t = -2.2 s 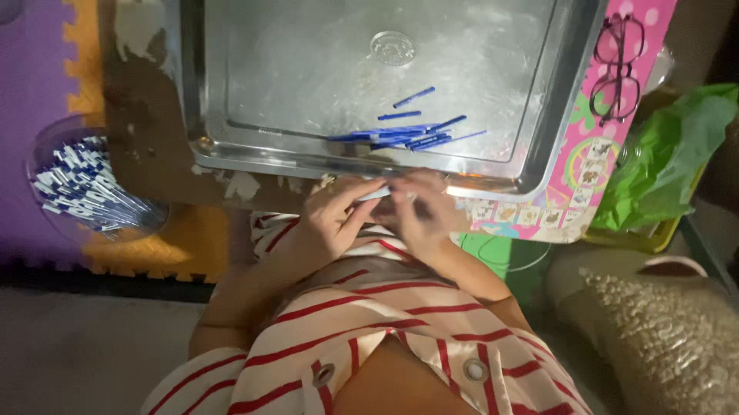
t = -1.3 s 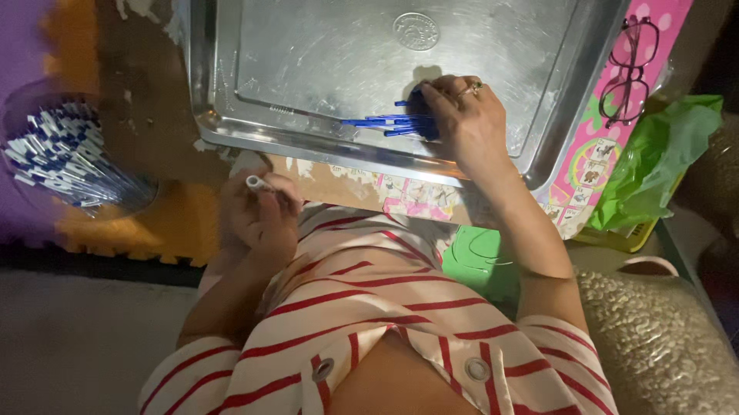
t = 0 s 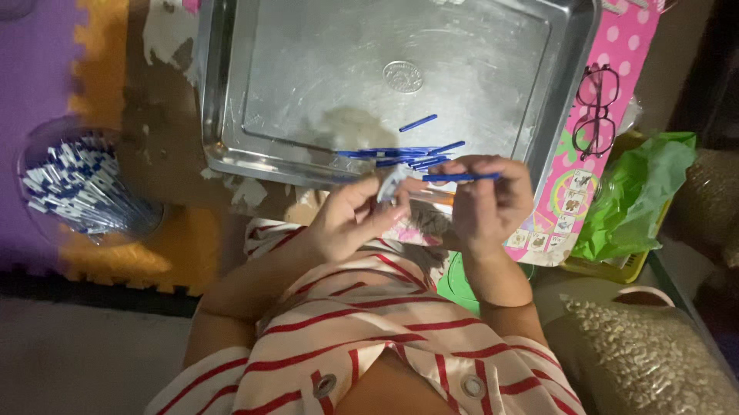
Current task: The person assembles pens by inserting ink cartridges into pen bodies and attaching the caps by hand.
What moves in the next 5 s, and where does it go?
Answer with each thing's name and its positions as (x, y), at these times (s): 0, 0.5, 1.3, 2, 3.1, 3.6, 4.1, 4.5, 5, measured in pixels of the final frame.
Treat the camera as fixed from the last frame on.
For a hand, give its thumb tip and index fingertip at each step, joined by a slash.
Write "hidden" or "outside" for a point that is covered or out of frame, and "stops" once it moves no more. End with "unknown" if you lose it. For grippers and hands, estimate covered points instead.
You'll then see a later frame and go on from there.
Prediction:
white and clear pen body: (389, 188) (400, 211) (407, 223) (408, 217) (414, 225) (416, 224) (416, 224) (409, 211) (404, 184)
blue pen plunger cap: (460, 178) (450, 171) (451, 182) (445, 177) (446, 189) (430, 188) (434, 191) (424, 174) (417, 158)
left hand: (407, 211)/(416, 196) (412, 223)/(430, 230) (423, 236)/(430, 250) (424, 230)/(442, 236) (420, 241)/(457, 224) (420, 240)/(459, 224) (425, 242)/(460, 226) (421, 229)/(447, 211) (403, 187)/(416, 164)
right hand: (482, 179)/(475, 172) (461, 165)/(460, 155) (461, 189)/(458, 180) (452, 193)/(452, 180) (481, 186)/(469, 176) (457, 188)/(454, 177) (468, 189)/(455, 178) (459, 192)/(458, 171) (399, 195)/(437, 145)

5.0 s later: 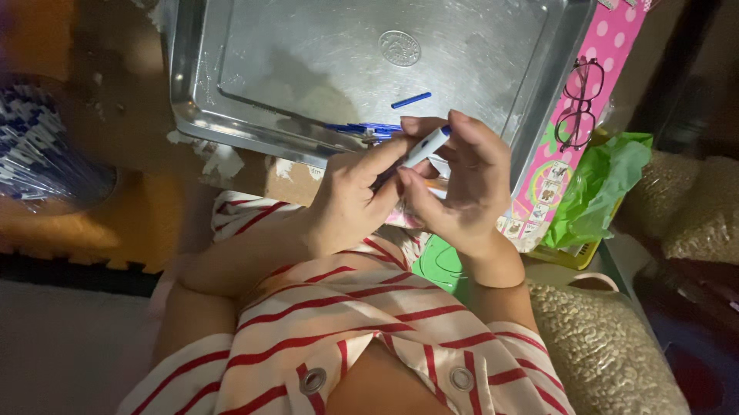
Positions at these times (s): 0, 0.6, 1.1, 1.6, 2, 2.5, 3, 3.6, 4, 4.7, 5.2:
white and clear pen body: (410, 161) (413, 155) (412, 153) (408, 156) (247, 98) outside hidden hidden hidden hidden hidden
blue pen plunger cap: (446, 131) (442, 116) (436, 116) (441, 97) hidden hidden hidden hidden hidden hidden hidden
left hand: (406, 165)/(424, 141) (409, 179)/(428, 148) (419, 172)/(435, 153) (418, 176)/(443, 150) (228, 116)/(257, 124) outside (89, 155)/(74, 149) outside (242, 68)/(229, 55) (246, 83)/(255, 71) (337, 127)/(340, 116)
right hand: (404, 174)/(455, 121) (426, 162)/(457, 99) (396, 172)/(444, 102) (461, 157)/(472, 67) (498, 137)/(516, 82) (555, 164)/(567, 139) (537, 159)/(550, 138) (405, 113)/(404, 85) (433, 29)/(425, 20) (386, 132)/(387, 113) (428, 125)/(422, 115)

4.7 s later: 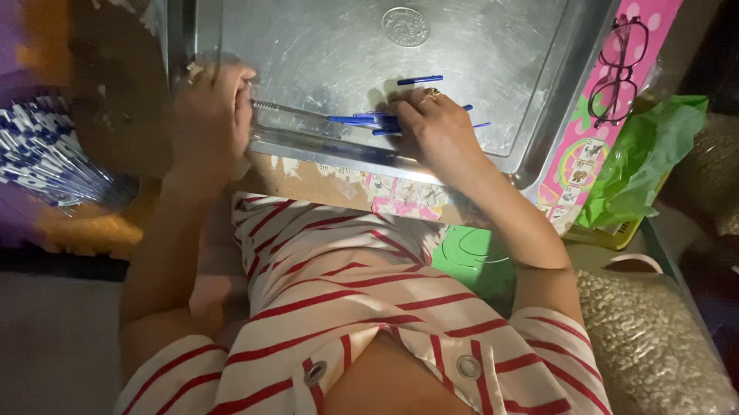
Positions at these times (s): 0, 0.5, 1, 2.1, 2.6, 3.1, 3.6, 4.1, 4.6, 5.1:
thin blue ink cartridge: hidden (423, 105) (502, 143) (461, 141) (473, 134) (499, 128) (487, 148) (463, 145) hidden hidden
small metal spring: hidden (338, 130) (405, 177) hidden hidden hidden hidden hidden hidden hidden
white and clear pen body: hidden hidden hidden hidden outside (384, 117) (404, 171) (406, 164) (370, 190) (344, 162)
blue pen plunger cap: (420, 80) (420, 80) (420, 80) (420, 80) (420, 80) (420, 80) (420, 80) (420, 80) (420, 80) (411, 92)
left hand: (242, 89)/(250, 75) (332, 133)/(333, 123) (393, 191)/(394, 163) (406, 59)/(420, 10) outside (398, 129)/(406, 100) (396, 177)/(431, 154) (400, 168)/(428, 150) (371, 192)/(374, 176) (349, 175)/(356, 148)
right hand: (391, 127)/(391, 108) (434, 120)/(426, 110) (492, 145)/(505, 134) (467, 137)/(463, 132) (479, 134)/(476, 126) (516, 127)/(510, 118) (500, 148)/(496, 141) (430, 154)/(463, 126) (380, 205)/(381, 172) (418, 101)/(423, 93)

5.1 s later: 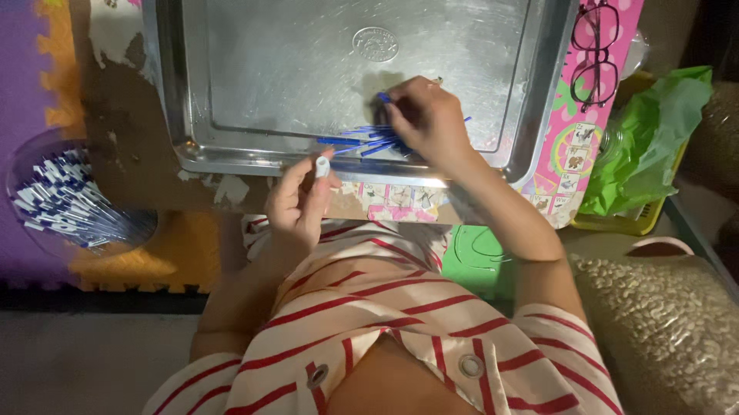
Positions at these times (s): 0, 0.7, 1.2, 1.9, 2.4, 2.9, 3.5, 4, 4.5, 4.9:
white and clear pen body: (321, 171) (364, 185) (377, 207) (380, 208) (374, 204) (378, 194) (391, 189) (396, 198) (404, 205) (412, 199)
blue pen plunger cap: (386, 99) (414, 174) (458, 170) (449, 179) (438, 172) (435, 161) (441, 147) (442, 158) (457, 170) (475, 158)
left hand: (327, 182)/(332, 156) (385, 196)/(384, 191) (383, 212)/(399, 190) (389, 215)/(392, 194) (391, 204)/(391, 182) (392, 197)/(390, 177) (396, 207)/(417, 209) (403, 216)/(422, 218) (409, 222)/(425, 227) (414, 219)/(436, 226)
right hand: (392, 106)/(395, 99) (442, 161)/(445, 153) (488, 160)/(493, 148) (467, 172)/(474, 162) (438, 168)/(448, 157) (432, 162)/(441, 150) (441, 153)/(448, 139) (438, 175)/(434, 150) (462, 172)/(453, 158) (473, 150)/(467, 146)

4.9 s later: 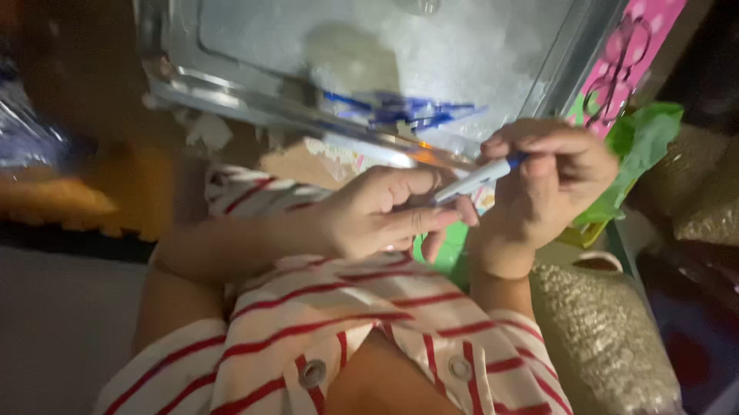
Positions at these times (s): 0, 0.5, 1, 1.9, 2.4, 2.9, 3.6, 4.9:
white and clear pen body: (450, 193) (452, 187) (433, 159) (419, 169) (426, 181) (427, 195) (428, 170) (463, 109)
blue pen plunger cap: (517, 159) (512, 152) (476, 126) (467, 140) (480, 136) (474, 136) (465, 136) (513, 54)
left hand: (452, 216)/(470, 227) (454, 207)/(473, 218) (427, 176)/(451, 167) (424, 178)/(420, 204) (428, 206)/(453, 214) (428, 220)/(454, 234) (421, 196)/(448, 188) (344, 110)/(351, 104)
right hand: (534, 153)/(520, 146) (527, 164)/(511, 138) (408, 163)/(450, 102) (485, 108)/(423, 131) (509, 167)/(496, 130) (493, 179)/(480, 159) (410, 180)/(468, 100) (477, 76)/(486, 21)

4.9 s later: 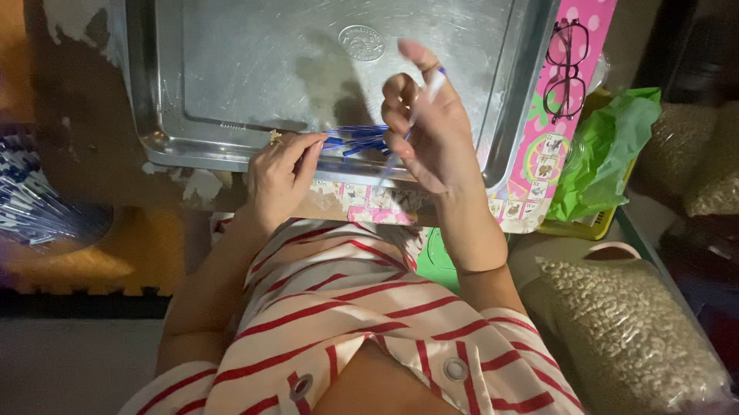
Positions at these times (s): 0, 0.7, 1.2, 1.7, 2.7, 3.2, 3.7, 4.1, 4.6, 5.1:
white and clear pen body: (411, 124) (403, 136) (378, 150) hidden hidden hidden hidden hidden hidden hidden
blue pen plunger cap: (442, 71) (436, 75) (393, 115) hidden hidden hidden hidden hidden hidden hidden
white and clear pen body: hidden hidden hidden outside hidden hidden hidden outside (301, 39) (301, 39)
thin blue ink cartridge: hidden hidden hidden hidden hidden hidden hidden (387, 75) (359, 99) (359, 90)
left hand: (316, 143)/(322, 137) (316, 144)/(328, 136) (386, 181)/(368, 172) unknown
right hand: (414, 95)/(415, 49) (384, 119)/(413, 39) (391, 126)/(357, 110) (455, 141)/(444, 102) (441, 130)/(434, 112) (378, 124)/(369, 113) (374, 112)/(371, 106) (397, 87)/(389, 75) (371, 104)/(367, 100) (375, 100)/(369, 91)

